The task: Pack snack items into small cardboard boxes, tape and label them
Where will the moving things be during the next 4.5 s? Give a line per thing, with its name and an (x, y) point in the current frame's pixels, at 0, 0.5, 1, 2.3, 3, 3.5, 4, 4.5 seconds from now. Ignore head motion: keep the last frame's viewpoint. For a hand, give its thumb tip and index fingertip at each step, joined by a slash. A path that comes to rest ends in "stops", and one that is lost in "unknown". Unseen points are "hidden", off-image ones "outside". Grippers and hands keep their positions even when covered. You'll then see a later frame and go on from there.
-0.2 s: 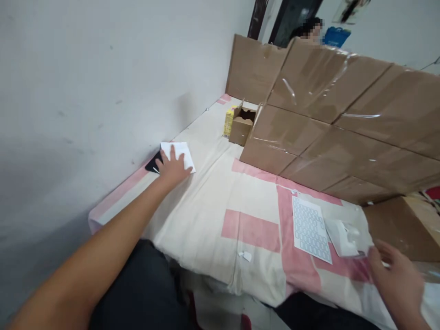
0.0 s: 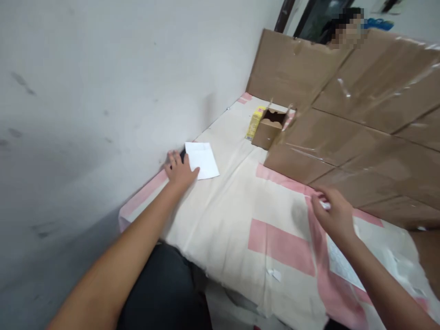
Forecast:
brown cardboard box with torn flaps: (270, 128) (276, 125) (276, 124) (341, 231) (338, 256) (327, 283) (346, 287) (323, 260)
yellow snack box: (255, 123) (255, 120) (255, 120) (330, 270) (352, 268) (373, 266) (393, 282) outside
white sheet of paper: (202, 159) (205, 158) (217, 168) (238, 179) stops
left hand: (198, 164)/(185, 153) (197, 163)/(197, 156) (209, 170)/(212, 162) (304, 265)/(318, 240) unknown
right hand: (313, 196)/(311, 187) (252, 122)/(266, 108) (247, 122)/(261, 121) (331, 302)/(328, 261) (362, 305)/(342, 284) (366, 324)/(345, 302) (365, 313)/(357, 296) (361, 303)/(344, 279)

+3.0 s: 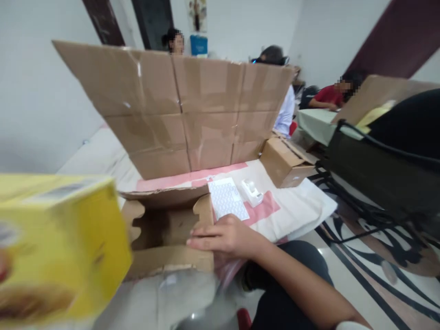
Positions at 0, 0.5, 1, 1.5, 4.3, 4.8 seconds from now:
brown cardboard box with torn flaps: (168, 229) (160, 263) (167, 255) (165, 241) (150, 281) (150, 279)
yellow snack box: (176, 228) (174, 221) (181, 228) (163, 246) stops
right hand: (208, 246)/(189, 245) (203, 262)/(186, 261) (208, 251)/(187, 249) (200, 248)/(198, 235) (192, 311)/(206, 254) (195, 313)/(190, 254)

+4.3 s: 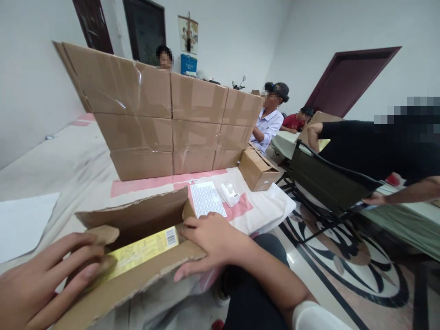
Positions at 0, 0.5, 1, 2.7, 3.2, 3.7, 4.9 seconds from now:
brown cardboard box with torn flaps: (134, 261) (132, 259) (137, 249) hidden hidden (164, 219) (164, 219)
right hand: (174, 281)/(188, 241) (177, 284)/(173, 238) (178, 253)/(169, 218) (237, 169)/(233, 173) (242, 167)/(234, 176) (239, 166)/(234, 175) (245, 185)/(245, 188)

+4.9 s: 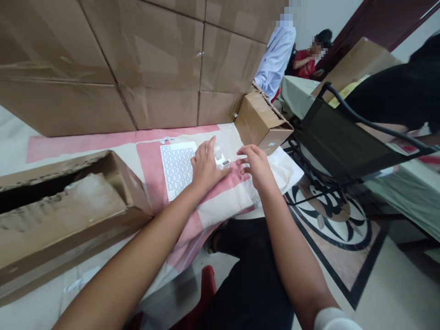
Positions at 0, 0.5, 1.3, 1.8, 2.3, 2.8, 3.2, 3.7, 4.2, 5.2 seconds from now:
strip of clear tape: hidden hidden (239, 171) (222, 161) (232, 163) (233, 166) (232, 168) (231, 172) (229, 171) (227, 170)
right hand: (242, 148)/(242, 152) (224, 158)/(227, 160) (244, 167)/(250, 177) (223, 159)/(225, 164) (232, 157)/(232, 170) (234, 163)/(242, 179) (232, 173)/(243, 172) (235, 178)/(237, 172) (228, 173)/(236, 181) (224, 174)/(233, 179)

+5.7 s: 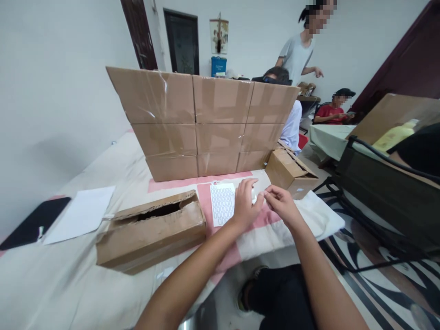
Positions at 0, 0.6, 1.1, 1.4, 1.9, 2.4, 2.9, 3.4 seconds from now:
brown cardboard box with torn flaps: (153, 229) (153, 229) (146, 230) (148, 227) (153, 220) (158, 222) (157, 211) (157, 210)
strip of clear tape: (262, 192) (176, 220) (121, 227) (132, 213) (139, 212) (140, 201) stops
left hand: (260, 194)/(257, 181) (155, 232)/(168, 223) (122, 222)/(134, 197) (135, 220)/(150, 195) (143, 218)/(150, 203) (149, 253)/(153, 204) (142, 232)/(151, 211) (140, 233)/(150, 216)
right hand: (261, 193)/(265, 199) (189, 217)/(199, 209) (175, 226)/(174, 207) (175, 223)/(169, 207) (177, 223)/(166, 206) (197, 205)/(191, 195) (246, 187)/(244, 186) (211, 216)/(224, 194)

